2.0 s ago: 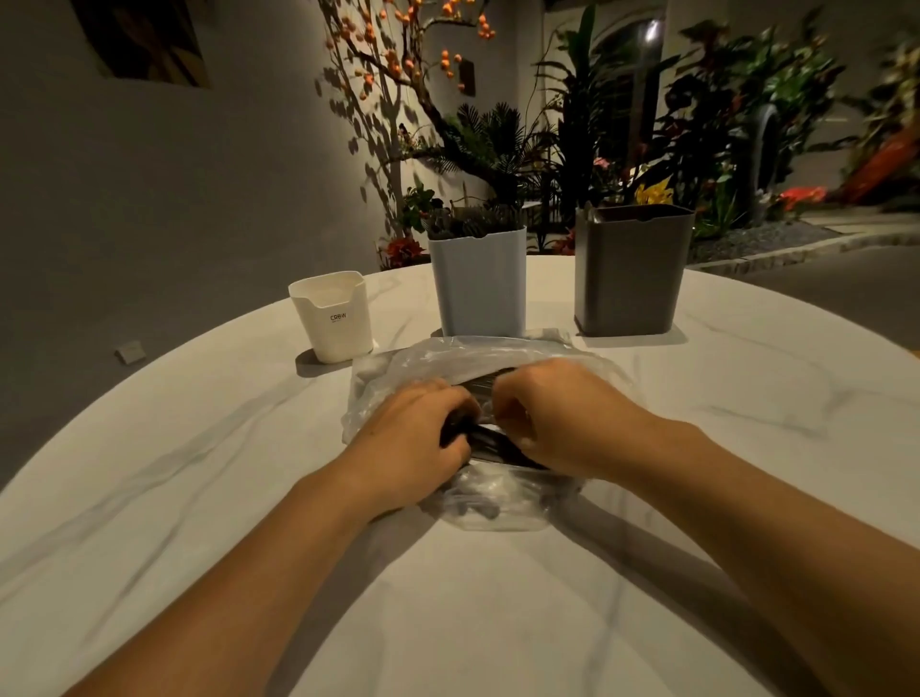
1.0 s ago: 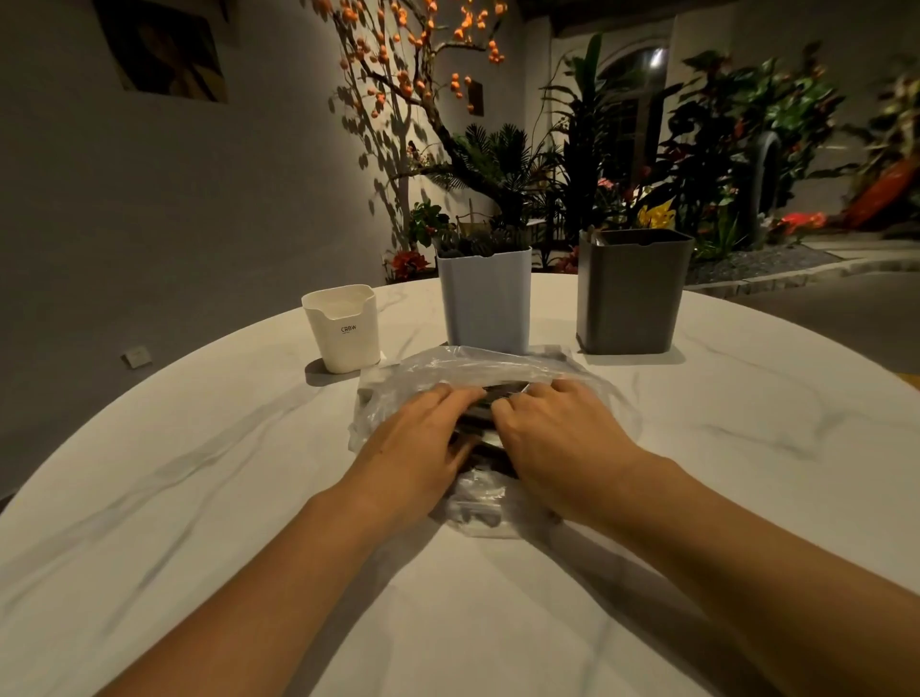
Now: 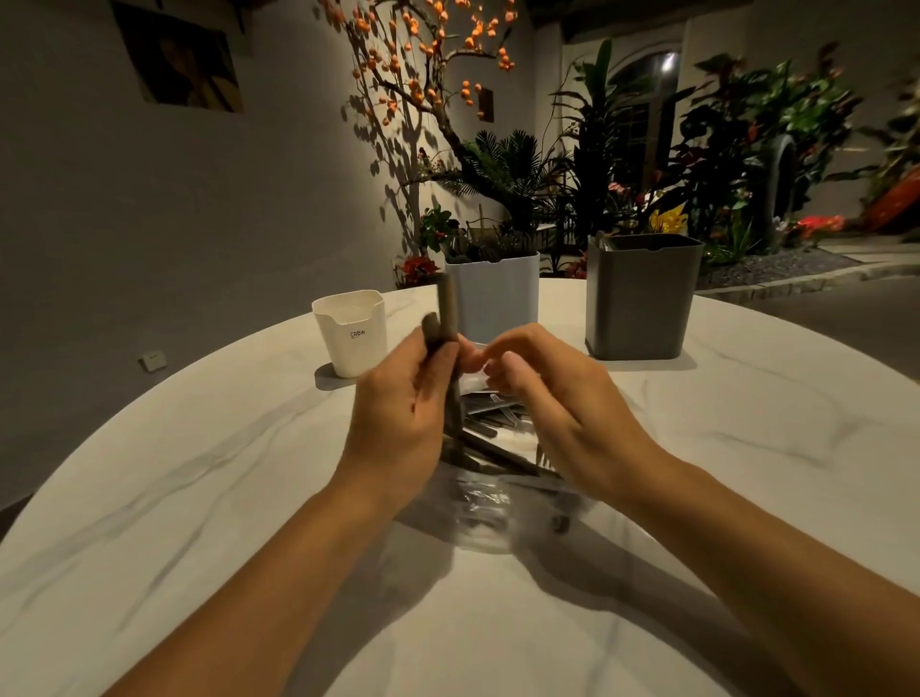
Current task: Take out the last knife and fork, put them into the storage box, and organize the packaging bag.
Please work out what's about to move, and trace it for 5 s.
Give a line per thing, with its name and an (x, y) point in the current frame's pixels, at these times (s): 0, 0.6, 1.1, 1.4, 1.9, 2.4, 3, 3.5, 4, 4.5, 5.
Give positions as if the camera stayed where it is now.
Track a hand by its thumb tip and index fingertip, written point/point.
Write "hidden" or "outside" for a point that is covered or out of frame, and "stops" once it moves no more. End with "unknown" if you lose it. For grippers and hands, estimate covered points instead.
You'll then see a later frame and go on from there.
bunch of dark plastic knives: (448, 359) (429, 358) (470, 367) (466, 385) (487, 362) (574, 286) (629, 147) (627, 231) hidden hidden hidden
left hand: (457, 349)/(479, 346) (409, 340)/(440, 336) (380, 343)/(351, 312) (487, 398)/(484, 388) (489, 351)/(507, 379) (580, 266)/(597, 266) (612, 156)/(639, 189) (609, 202)/(610, 197) (572, 206)/(590, 226) (450, 418)/(459, 401) (445, 430)/(450, 333)
right hand: (500, 358)/(483, 358) (487, 412)/(466, 416) (507, 384)/(491, 375) (502, 393)/(500, 367) (540, 331)/(525, 314) (589, 231)/(585, 163) (637, 120)/(640, 37) (642, 228)/(617, 197) (593, 204)/(585, 206) (538, 432)/(529, 434) (435, 446)/(457, 383)

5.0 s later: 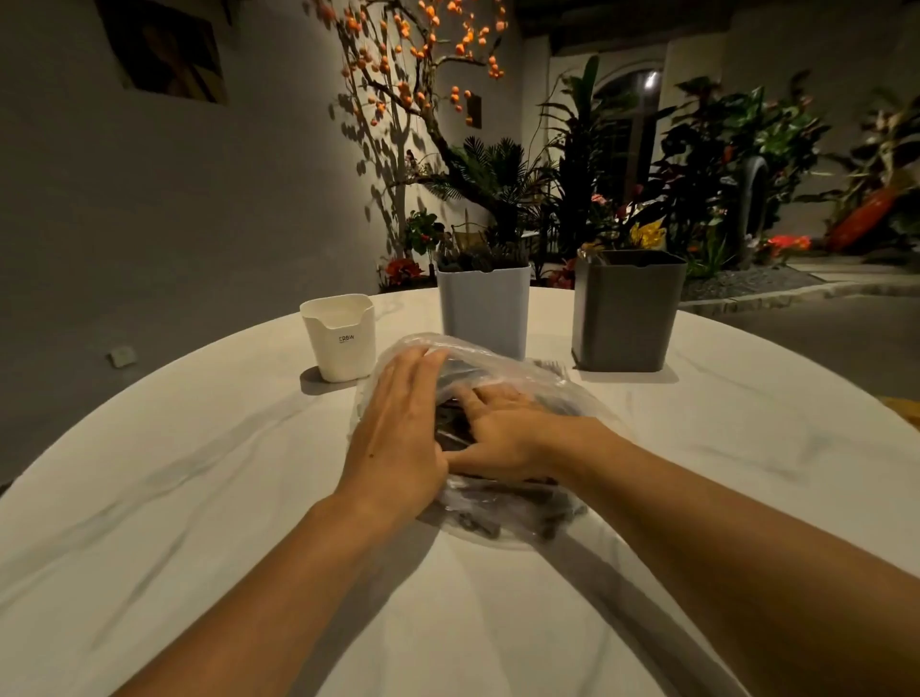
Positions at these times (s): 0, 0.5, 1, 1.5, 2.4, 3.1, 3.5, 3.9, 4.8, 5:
bunch of dark plastic knives: hidden (477, 427) (487, 412) (512, 405) (471, 382) (489, 371) (464, 349) (474, 335) (612, 256) (623, 253)
left hand: (435, 439)/(443, 343) (431, 422)/(460, 400) (401, 370)/(426, 367) (400, 368)/(402, 358) (475, 339)/(500, 347) (486, 355)/(516, 357) (472, 336)/(498, 347) (487, 297)/(500, 328) (627, 230)/(640, 251) (639, 227)/(652, 248)
right hand: (425, 455)/(446, 391) (467, 459)/(470, 427) (494, 434)/(482, 411) (479, 424)/(492, 424) (471, 412)/(464, 398) (474, 411)/(472, 431) (474, 409)/(463, 415) (484, 268)/(472, 256) (620, 197)/(611, 175) (632, 194)/(644, 125)

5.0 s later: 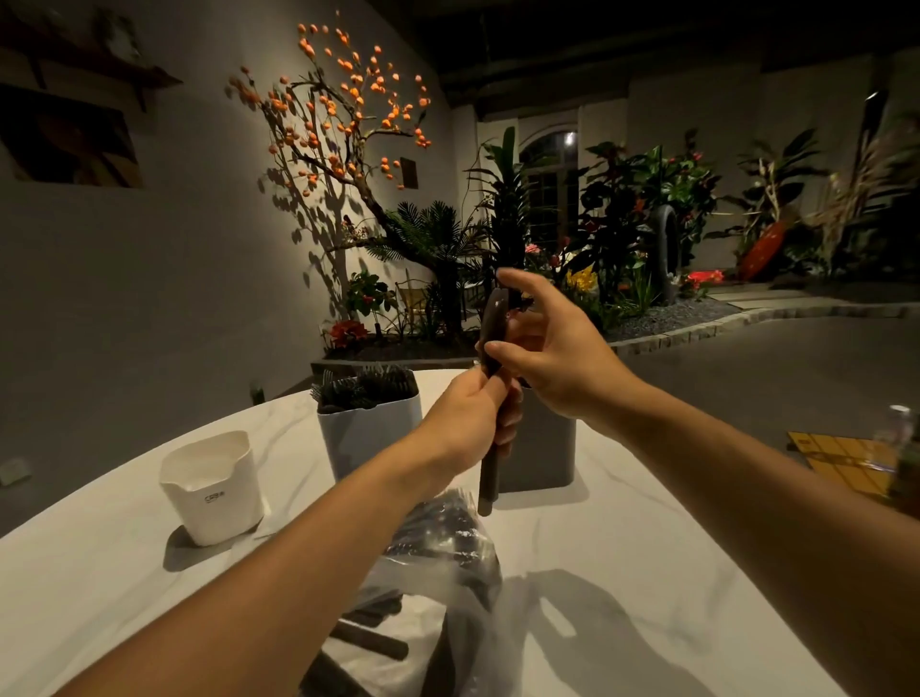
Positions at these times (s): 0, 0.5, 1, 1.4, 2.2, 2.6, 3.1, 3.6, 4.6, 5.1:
bunch of dark plastic knives: (493, 400) (514, 291) (500, 374) hidden hidden hidden hidden hidden hidden hidden
left hand: (506, 371)/(517, 400) (516, 283)/(529, 284) (458, 342)/(478, 331) (422, 373)/(442, 372) outside/(365, 617) (303, 678)/(317, 619) outside/(315, 626) (283, 684)/(310, 628) (308, 694)/(331, 620) (313, 695)/(336, 622)
right hand: (491, 343)/(495, 270) (515, 257)/(510, 200) (536, 366)/(501, 331) (465, 373)/(448, 375) outside/(355, 661) (365, 683)/(375, 661) outside/(339, 676) outside/(379, 681) outside/(379, 669) outside/(369, 686)

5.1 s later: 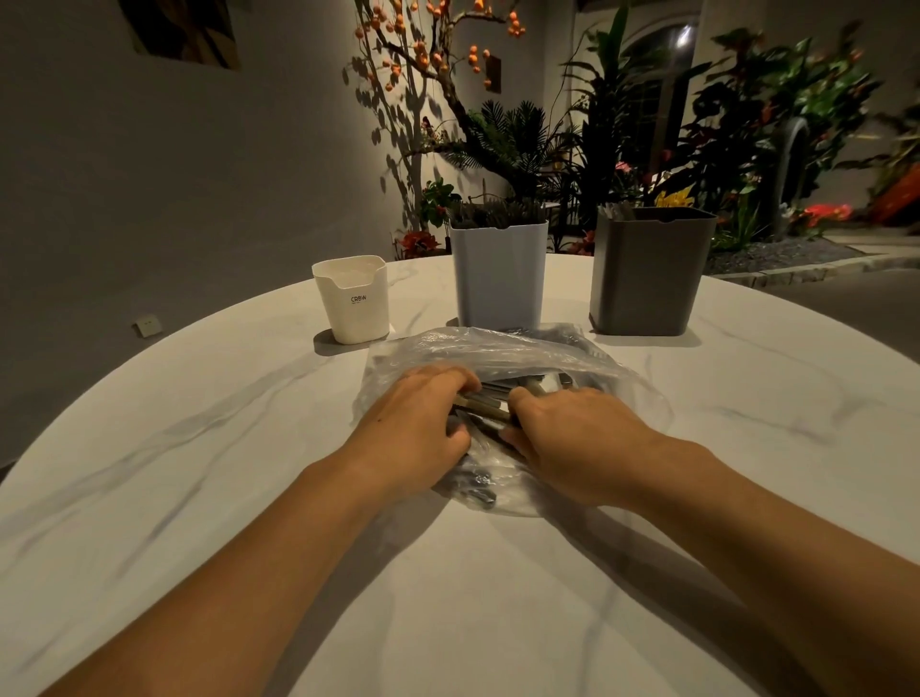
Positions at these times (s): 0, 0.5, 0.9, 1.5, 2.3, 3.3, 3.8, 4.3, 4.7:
bunch of dark plastic knives: (486, 405) (489, 373) (488, 328) (426, 329) (433, 305) (568, 194) (687, 109) (680, 140) (627, 208)
small clear plastic spoon: hidden hidden (544, 348) (515, 343) hidden (679, 112) (740, 1) (704, 67) (631, 152)
left hand: (468, 420)/(485, 375) (467, 393)/(479, 363) (484, 339)/(498, 339) (416, 279)/(438, 276) (399, 234)/(430, 274) (580, 169)/(599, 188) (691, 121)/(704, 128) (633, 133)/(657, 127) (621, 124)/(625, 141)
right hand: (493, 427)/(513, 423) (468, 385)/(471, 366) (562, 261)/(504, 325) (514, 335)/(501, 350) (492, 320)/(470, 370) (609, 148)/(602, 120) (697, 80)/outside (687, 115)/(686, 55) (633, 176)/(629, 189)

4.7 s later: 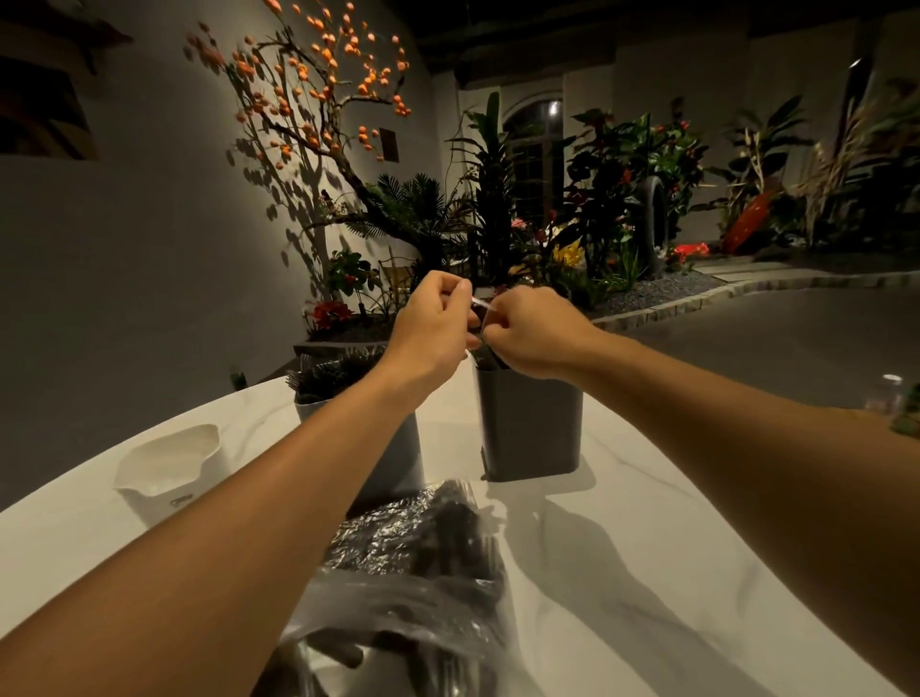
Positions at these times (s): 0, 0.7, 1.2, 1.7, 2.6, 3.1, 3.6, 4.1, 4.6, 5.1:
small clear plastic spoon: (482, 303) (243, 397) (135, 418) hidden hidden hidden hidden hidden hidden hidden
dark plastic knife: hidden hidden hidden hidden hidden hidden hidden hidden (346, 665) (327, 667)
left hand: (464, 280)/(472, 294) (189, 406)/(189, 408) (66, 477)/(116, 446) (96, 470)/(133, 434) (233, 564)/(264, 630) (298, 658)/(316, 553) (295, 675)/(330, 599) (297, 696)/(315, 638) outside/(346, 621) (316, 696)/(334, 617)
right hand: (488, 327)/(488, 338) (262, 402)/(264, 385) (140, 382)/(144, 377) (168, 425)/(164, 421) (281, 608)/(293, 678) (301, 693)/(349, 624) outside/(315, 625) (375, 696)/(381, 676) (366, 681)/(375, 691) (336, 623)/(331, 652)

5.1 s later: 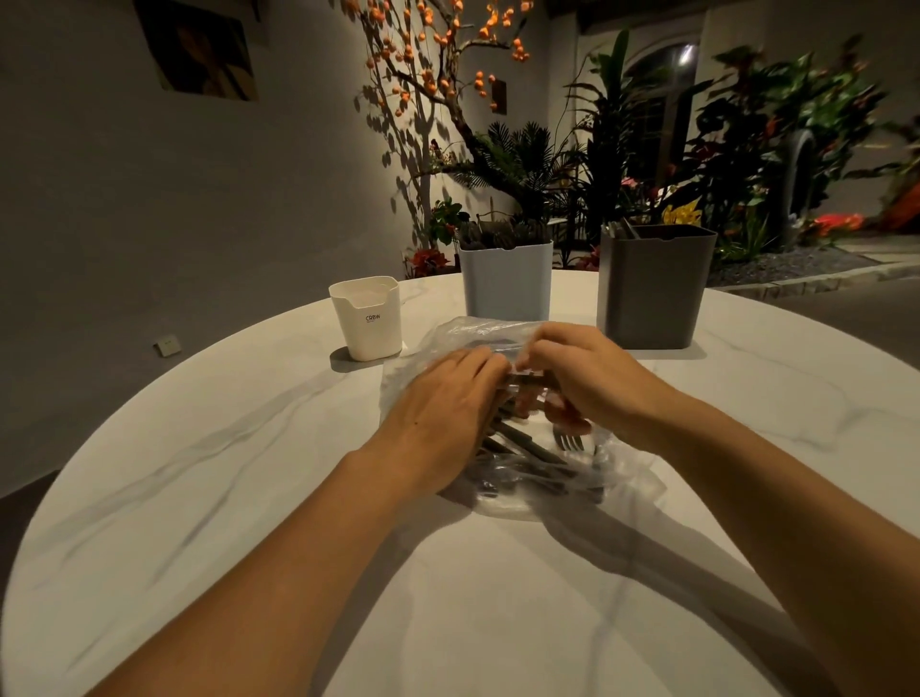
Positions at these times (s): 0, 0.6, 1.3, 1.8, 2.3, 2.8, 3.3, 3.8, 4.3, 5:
dark plastic knife: (510, 379) (495, 331) (519, 350) (550, 310) (520, 332) (486, 363) (519, 298) (619, 219) (664, 160) (672, 172)
pair of clear plastic spoons: hidden (499, 297) (499, 321) (428, 314) (400, 279) (424, 227) (485, 150) (561, 106) (617, 128) (616, 153)
left hand: (502, 396)/(512, 358) (485, 339)/(511, 345) (498, 347)/(519, 352) (441, 328)/(463, 338) (401, 293)/(429, 306) (441, 239)/(465, 244) (497, 168)/(523, 176) (564, 130)/(596, 129) (614, 149)/(635, 157) (609, 171)/(633, 177)
right hand: (522, 347)/(516, 366) (545, 302)/(508, 333) (510, 336)/(508, 341) (564, 286)/(550, 287) (586, 274)/(535, 331) (490, 390)/(478, 381) (513, 255)/(525, 213) (608, 202)/(601, 90) (659, 154)/(671, 50) (664, 179)/(678, 117)

